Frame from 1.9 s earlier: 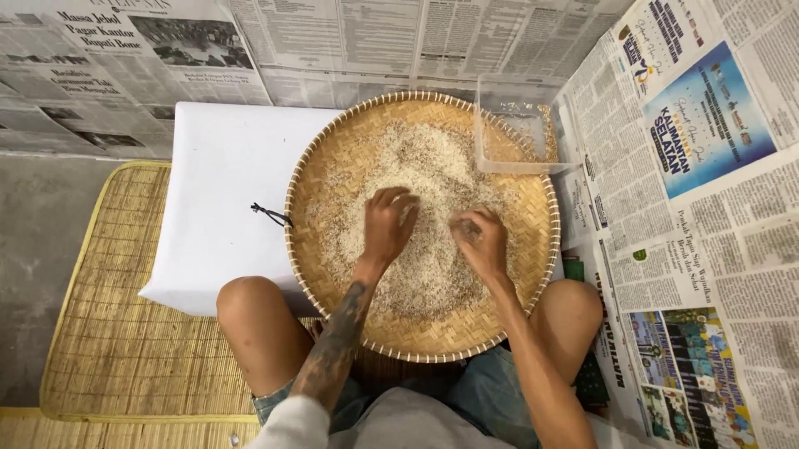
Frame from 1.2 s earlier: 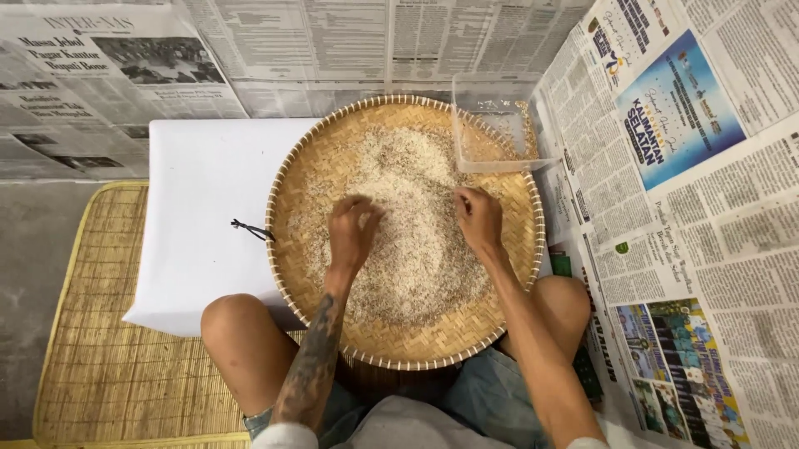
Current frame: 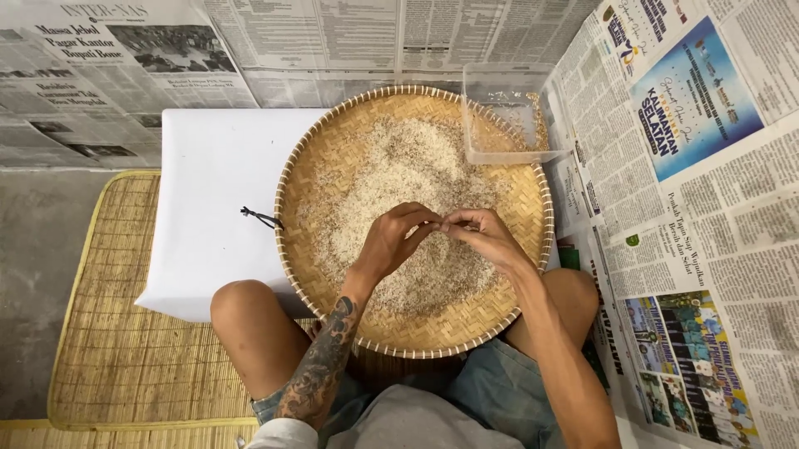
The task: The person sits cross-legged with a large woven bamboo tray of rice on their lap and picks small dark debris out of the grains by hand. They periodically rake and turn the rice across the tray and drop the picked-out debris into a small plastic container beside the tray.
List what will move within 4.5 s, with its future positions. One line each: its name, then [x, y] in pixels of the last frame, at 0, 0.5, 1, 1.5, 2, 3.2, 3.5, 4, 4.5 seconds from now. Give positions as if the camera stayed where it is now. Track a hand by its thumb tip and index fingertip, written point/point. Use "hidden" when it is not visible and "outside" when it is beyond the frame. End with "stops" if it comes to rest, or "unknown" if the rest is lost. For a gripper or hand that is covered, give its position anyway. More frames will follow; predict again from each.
left hand: [436, 225]/[439, 221] [429, 219]/[432, 216] [428, 230]/[435, 224] [438, 241]/[431, 216] [422, 224]/[420, 203] [466, 223]/[465, 222] [455, 219]/[456, 217] [462, 226]/[462, 225] [441, 226]/[443, 226]
right hand: [441, 230]/[440, 231] [444, 224]/[439, 227] [451, 223]/[442, 225] [529, 86]/[530, 67] [506, 225]/[506, 225] [476, 229]/[472, 233] [479, 225]/[473, 230] [476, 224]/[466, 228] [461, 213]/[445, 214]

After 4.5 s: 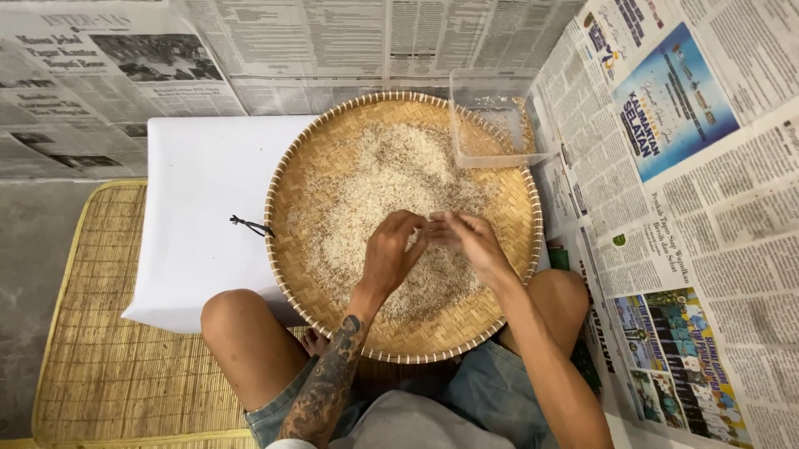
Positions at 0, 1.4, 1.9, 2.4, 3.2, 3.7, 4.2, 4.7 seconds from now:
pile of white rice grains: [401, 218] [391, 220] [391, 220] [392, 221] [388, 219] [377, 221] stops
left hand: [424, 228]/[426, 228] [401, 214]/[393, 177] [400, 253]/[400, 235] [438, 259]/[445, 250] [319, 238]/[304, 216] [340, 250]/[325, 228] [350, 217]/[356, 193] [330, 219]/[353, 186]
right hand: [443, 214]/[429, 216] [443, 242]/[475, 231] [459, 199]/[447, 182] [468, 242]/[469, 224] [360, 273]/[339, 264] [404, 203]/[403, 183] [378, 215]/[371, 200] [426, 193]/[403, 177]

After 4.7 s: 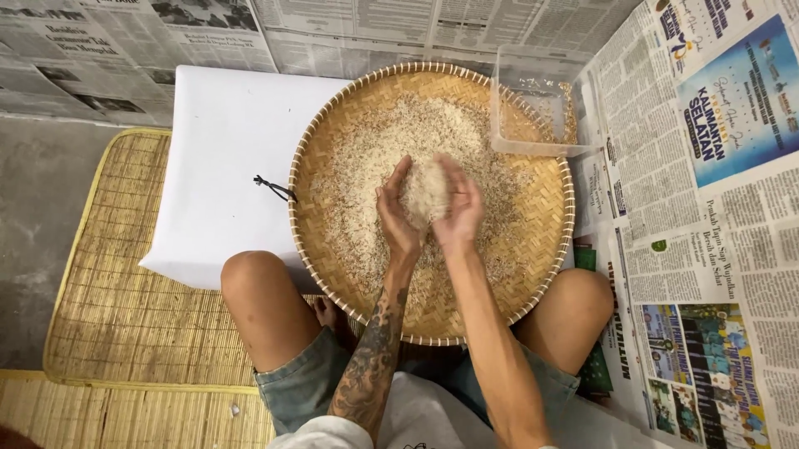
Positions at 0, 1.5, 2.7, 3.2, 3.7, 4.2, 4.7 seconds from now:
left hand: [374, 188]/[400, 157] [418, 182]/[420, 168] [410, 191]/[409, 190] [432, 179]/[435, 177] [435, 184]/[446, 180] [427, 189]/[426, 169] [409, 183]/[409, 182]
right hand: [474, 175]/[452, 155] [476, 166]/[453, 170] [451, 191]/[448, 184] [459, 178]/[446, 176] [453, 182]/[436, 183] [540, 68]/[519, 87] [492, 178]/[483, 169]

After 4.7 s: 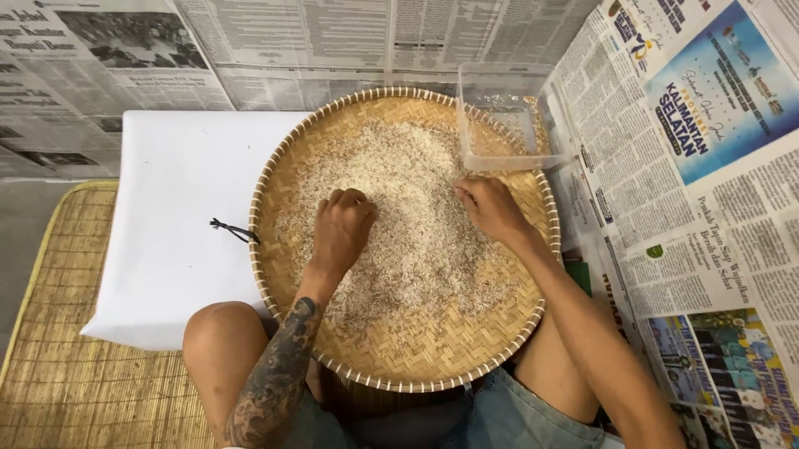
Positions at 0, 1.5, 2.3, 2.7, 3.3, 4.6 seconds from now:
left hand: [373, 213]/[373, 212] [422, 221]/[425, 213] [423, 221]/[420, 226] [418, 224]/[416, 221] [412, 218]/[414, 218] [410, 224]/[414, 222]
right hand: [461, 199]/[451, 190] [452, 230]/[434, 213] [445, 251]/[422, 217] [442, 244]/[421, 208] [422, 228]/[417, 223] [418, 224]/[413, 228]

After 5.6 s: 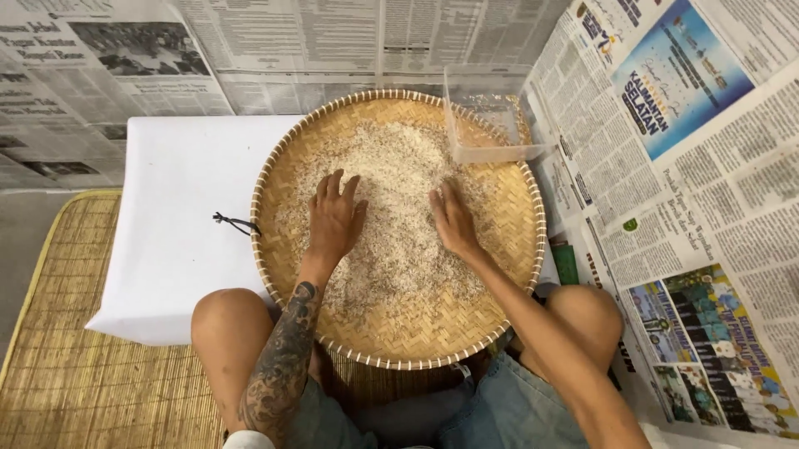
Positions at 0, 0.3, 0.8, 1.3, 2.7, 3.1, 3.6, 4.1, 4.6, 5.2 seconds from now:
pile of white rice grains: [390, 215] [392, 216] [391, 210] [389, 209] [386, 211] [386, 214] [382, 209] stops
left hand: [364, 205]/[358, 178] [389, 219]/[391, 189] [374, 199]/[375, 197] [400, 204]/[406, 197] [388, 218]/[389, 201] [372, 214]/[375, 215] [328, 189]/[316, 186] [317, 189]/[308, 179] [319, 187]/[309, 177] [375, 184]/[366, 165]
right hand: [431, 185]/[441, 177] [445, 190]/[434, 178] [432, 216]/[427, 210] [432, 197]/[420, 194] [451, 222]/[434, 202] [486, 111]/[472, 91] [339, 299]/[329, 282] [368, 186]/[360, 164] [340, 195]/[344, 207] [438, 186]/[425, 174]

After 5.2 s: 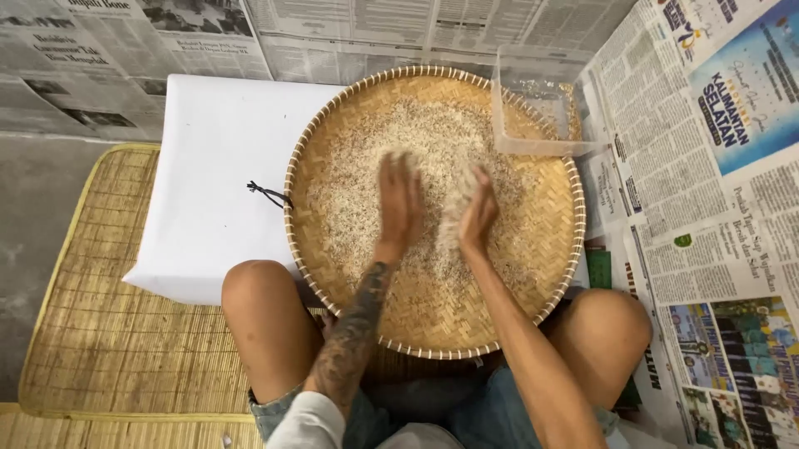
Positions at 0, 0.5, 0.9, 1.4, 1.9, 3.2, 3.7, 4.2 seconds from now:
left hand: [417, 167]/[408, 145] [378, 177]/[393, 159] [392, 174]/[384, 156] [398, 163]/[394, 144] [388, 158]/[389, 132] [403, 170]/[410, 153] [404, 189]/[405, 182] [414, 185]/[418, 177]
right hand: [484, 176]/[470, 161] [503, 191]/[487, 178] [511, 185]/[500, 176] [509, 175]/[491, 162] [412, 253]/[413, 218] [485, 170]/[480, 157] [436, 216]/[437, 200] [442, 197]/[443, 196]

